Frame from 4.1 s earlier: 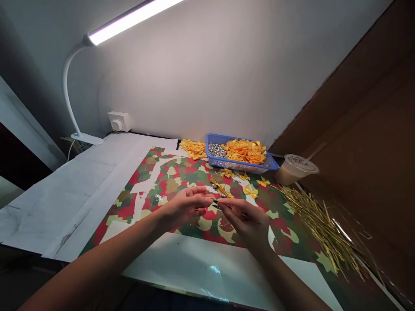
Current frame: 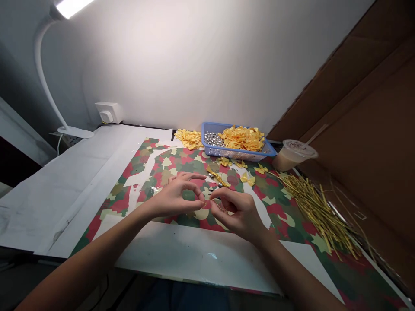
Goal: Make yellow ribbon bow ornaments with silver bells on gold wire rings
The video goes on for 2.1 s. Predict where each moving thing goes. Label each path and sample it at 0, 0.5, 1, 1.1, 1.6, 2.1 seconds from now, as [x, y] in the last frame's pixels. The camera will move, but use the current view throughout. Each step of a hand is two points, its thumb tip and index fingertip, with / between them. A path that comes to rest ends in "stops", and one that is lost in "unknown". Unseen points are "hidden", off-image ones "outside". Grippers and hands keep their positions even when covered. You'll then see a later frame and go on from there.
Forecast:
left hand: [204, 205]/[203, 207] [205, 205]/[202, 209] [206, 203]/[204, 209] [205, 203]/[203, 209] [206, 205]/[204, 209] [203, 196]/[204, 202]

